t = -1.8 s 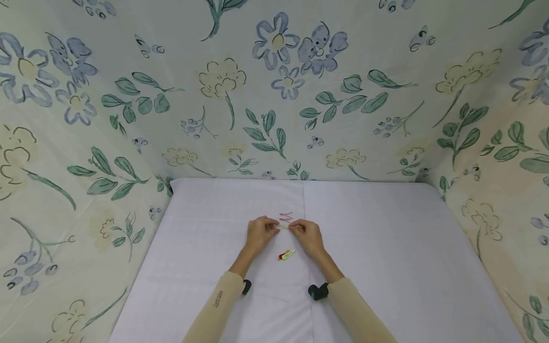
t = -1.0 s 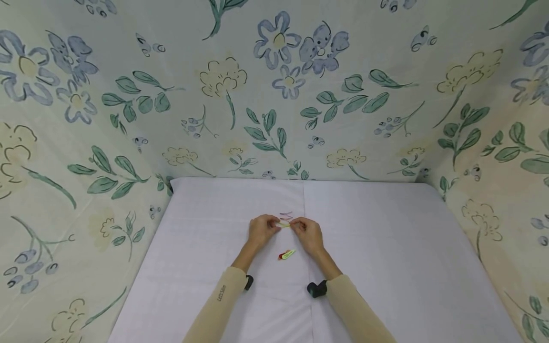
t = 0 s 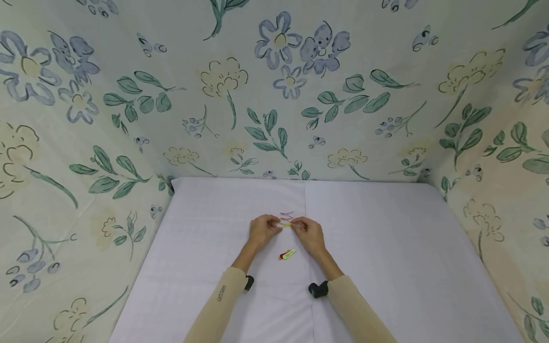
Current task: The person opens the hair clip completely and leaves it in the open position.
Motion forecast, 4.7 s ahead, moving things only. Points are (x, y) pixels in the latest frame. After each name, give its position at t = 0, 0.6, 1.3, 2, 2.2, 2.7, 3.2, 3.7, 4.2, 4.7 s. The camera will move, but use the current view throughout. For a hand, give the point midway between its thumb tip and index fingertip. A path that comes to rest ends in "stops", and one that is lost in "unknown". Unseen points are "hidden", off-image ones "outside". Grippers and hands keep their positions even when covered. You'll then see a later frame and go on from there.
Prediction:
left hand: (284, 226) (281, 230) (285, 244) (292, 254) (293, 254) (294, 253) (293, 254) (293, 253) (291, 252) (288, 249)
right hand: (296, 225) (297, 227) (300, 244) (300, 252) (300, 251) (296, 249) (296, 251) (298, 253) (299, 250) (299, 246)

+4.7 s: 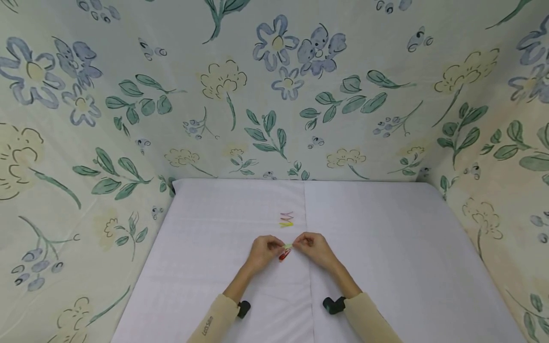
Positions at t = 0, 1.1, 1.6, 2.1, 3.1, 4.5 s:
light green hair clip: (288, 246) (287, 239) (287, 237) (287, 234) (287, 229) (286, 228)
left hand: (288, 249) (287, 240) (287, 238) (287, 235) (285, 229) (283, 230)
right hand: (298, 246) (296, 239) (296, 238) (297, 235) (296, 230) (296, 230)

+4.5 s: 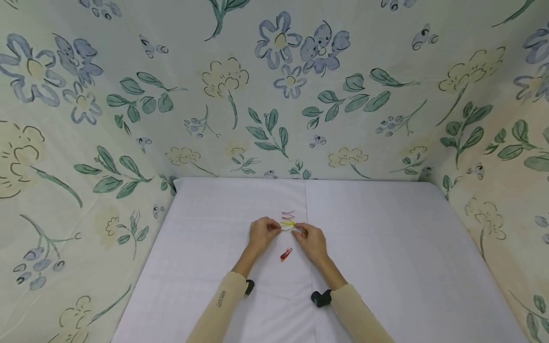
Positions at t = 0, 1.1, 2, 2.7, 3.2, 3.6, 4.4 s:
left hand: (284, 229) (281, 242) (287, 259) (286, 256) (288, 256) (286, 254) (285, 249)
right hand: (297, 230) (299, 240) (297, 250) (296, 252) (297, 254) (297, 252) (297, 247)

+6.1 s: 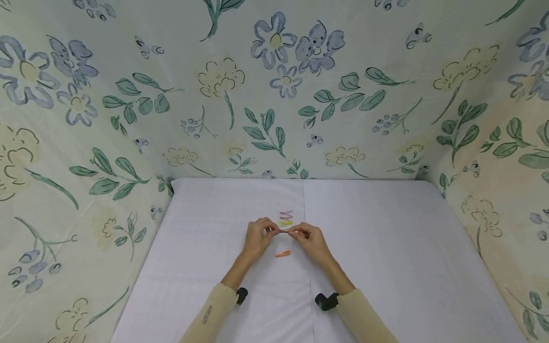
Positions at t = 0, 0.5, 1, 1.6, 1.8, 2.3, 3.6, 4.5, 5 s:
left hand: (284, 232) (286, 231) (287, 231) (285, 230) (285, 231) (283, 234) (282, 234) (277, 243) (280, 252)
right hand: (294, 234) (296, 233) (298, 232) (296, 232) (296, 233) (295, 236) (294, 237) (297, 242) (296, 251)

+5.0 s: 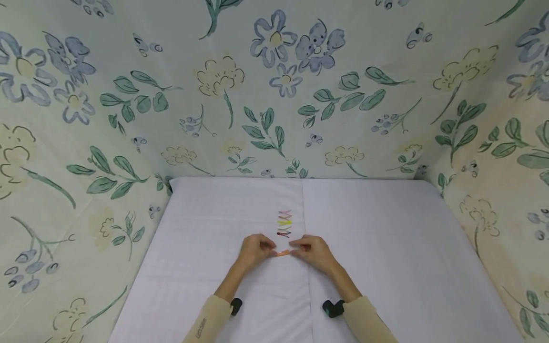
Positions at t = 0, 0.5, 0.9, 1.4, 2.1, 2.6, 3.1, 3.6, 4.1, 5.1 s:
orange hair clip: (282, 253) (283, 253) (282, 252) (281, 252) (282, 251) (284, 249) (285, 246) (284, 243) stops
left hand: (279, 252) (280, 254) (280, 254) (280, 254) (281, 254) (283, 252) (284, 249) (283, 243) stops

